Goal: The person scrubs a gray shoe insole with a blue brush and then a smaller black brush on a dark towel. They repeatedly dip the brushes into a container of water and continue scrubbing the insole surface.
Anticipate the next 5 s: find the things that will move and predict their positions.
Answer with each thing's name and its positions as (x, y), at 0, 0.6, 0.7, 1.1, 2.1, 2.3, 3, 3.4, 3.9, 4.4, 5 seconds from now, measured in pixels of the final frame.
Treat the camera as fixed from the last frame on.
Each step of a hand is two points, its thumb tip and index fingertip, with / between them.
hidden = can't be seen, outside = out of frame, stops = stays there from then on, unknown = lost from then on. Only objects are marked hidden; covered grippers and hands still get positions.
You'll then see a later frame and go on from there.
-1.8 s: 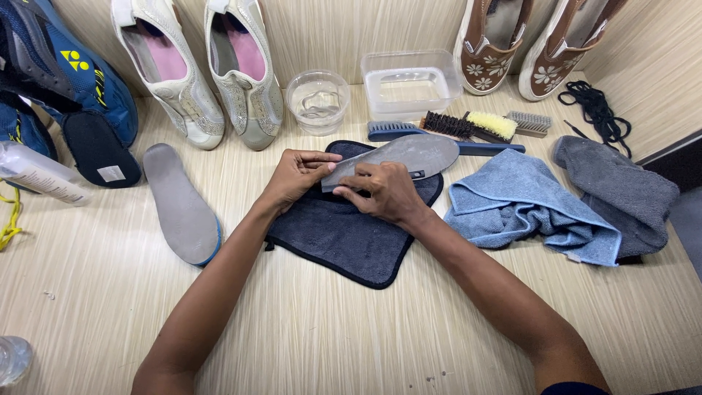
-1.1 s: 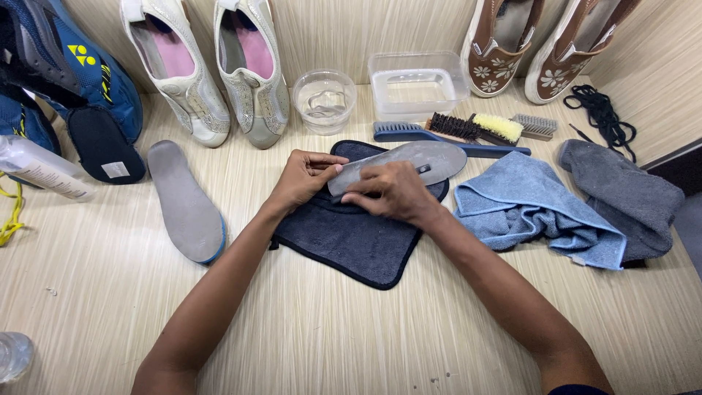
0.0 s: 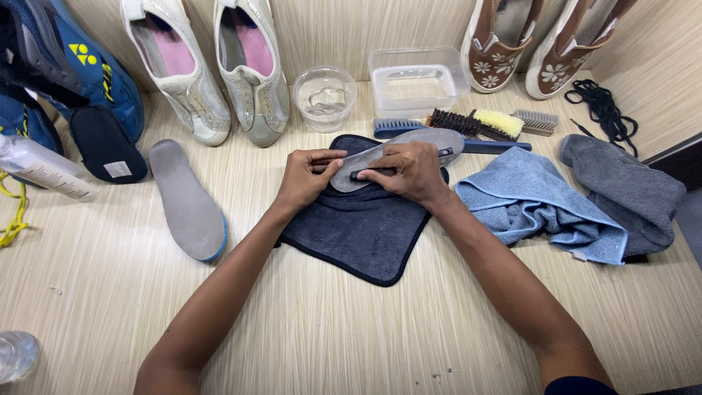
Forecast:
small black brush: (401, 165) (389, 177) (403, 163) (401, 164) (389, 179) (403, 166) (384, 177) (399, 170) (401, 168) (393, 179) (405, 171)
right hand: (359, 171)/(369, 170) (347, 188)/(354, 185) (361, 171)/(370, 168) (359, 173)/(369, 170) (348, 195)/(355, 188) (366, 175)/(375, 172) (344, 191)/(350, 185) (361, 179)/(367, 175) (362, 179)/(370, 173) (352, 192)/(359, 187) (368, 179)/(379, 175)

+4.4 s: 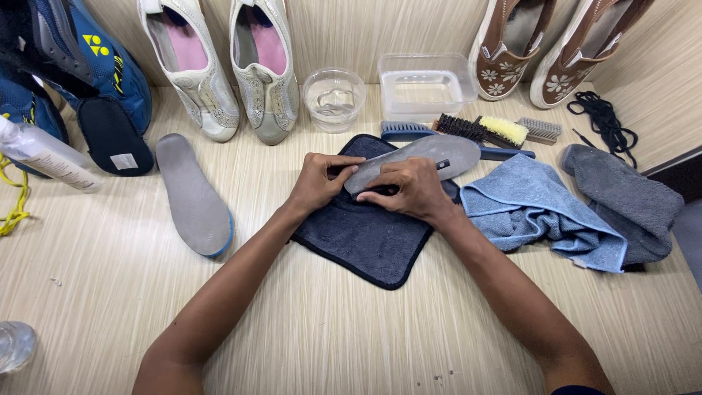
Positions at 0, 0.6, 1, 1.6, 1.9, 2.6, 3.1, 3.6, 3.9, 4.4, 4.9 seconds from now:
gray insole with blue edge: (412, 161) (410, 155) (410, 155) (410, 162) (408, 154) (408, 157) (410, 158) (409, 159) (409, 157) (408, 160) (401, 146)
small black brush: (401, 181) (414, 173) (421, 168) (398, 184) (411, 175) (424, 165) (409, 180) (405, 181) (406, 179) (405, 178) (411, 158)
left hand: (355, 167)/(365, 159) (354, 167)/(362, 159) (354, 166)/(362, 158) (354, 166)/(362, 158) (354, 166)/(362, 157) (355, 164)/(362, 157) (355, 166)/(362, 159) (355, 166)/(362, 159) (354, 166)/(361, 159) (353, 167)/(361, 159) (341, 154)/(351, 148)
right hand: (361, 193)/(368, 188) (377, 180)/(387, 176) (380, 176)/(392, 173) (358, 199)/(367, 193) (371, 185)/(380, 179) (388, 171)/(403, 165) (366, 194)/(381, 185) (363, 195)/(377, 187) (364, 192)/(376, 186) (367, 186)/(375, 183) (378, 170)/(382, 166)

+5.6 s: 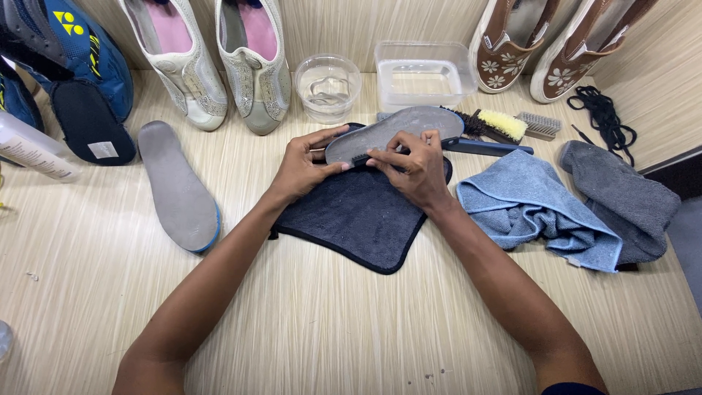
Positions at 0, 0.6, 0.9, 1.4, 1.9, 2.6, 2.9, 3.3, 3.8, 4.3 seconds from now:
gray insole with blue edge: (395, 135) (398, 139) (399, 138) (401, 143) (362, 147) (327, 181) (357, 225) stops
small black brush: (405, 150) (388, 164) (392, 162) (392, 150) (398, 133) (417, 129) (404, 136) (394, 146) (392, 151) (403, 143)
left hand: (348, 168)/(348, 124) (348, 180)/(351, 138) (347, 182)/(353, 137) (348, 164)/(345, 116) (304, 130)/(297, 118) (313, 135)/(312, 123) (343, 162)/(345, 145) (354, 171)/(351, 152) stops
right hand: (369, 158)/(369, 155) (353, 173)/(354, 171) (357, 169)/(359, 168) (357, 157)/(354, 153) (374, 137)/(376, 129) (391, 123)/(390, 117) (379, 133)/(380, 124) (362, 149)/(366, 148) (361, 157)/(365, 157) (372, 146)/(379, 145)

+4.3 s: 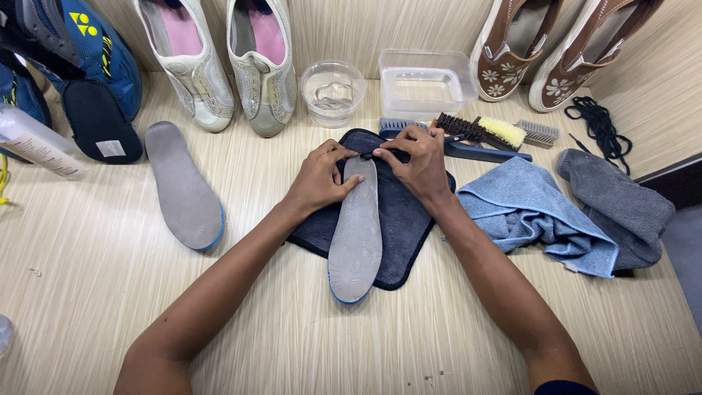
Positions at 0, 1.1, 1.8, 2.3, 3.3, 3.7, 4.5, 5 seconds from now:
small black brush: (406, 147) (407, 146) (407, 147) (396, 158) (408, 150) (409, 151) (413, 160) (412, 164)
left hand: (358, 178)/(357, 155) (359, 180)/(359, 155) (365, 190)/(362, 153) (367, 193)/(362, 155) stops
right hand: (375, 149)/(382, 149) (372, 150)/(384, 149) (368, 147)/(381, 149) (351, 172)/(364, 169) (364, 158)/(379, 158) (370, 149)/(389, 153) (372, 154)/(400, 164) (364, 164)/(393, 174)

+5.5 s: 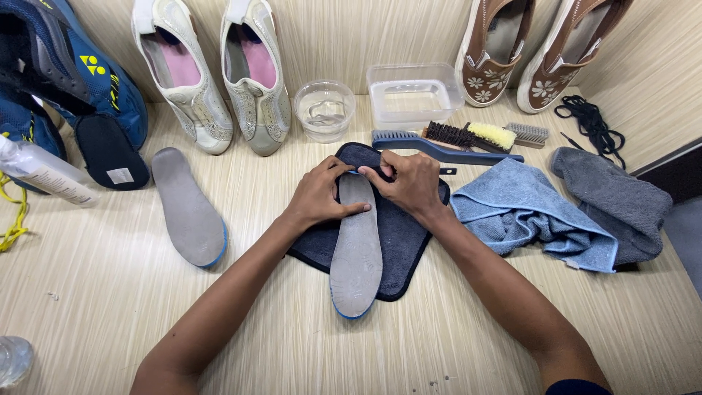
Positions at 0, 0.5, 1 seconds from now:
right hand: (363, 168)/(392, 177) (365, 166)/(392, 174) (351, 177)/(381, 184)

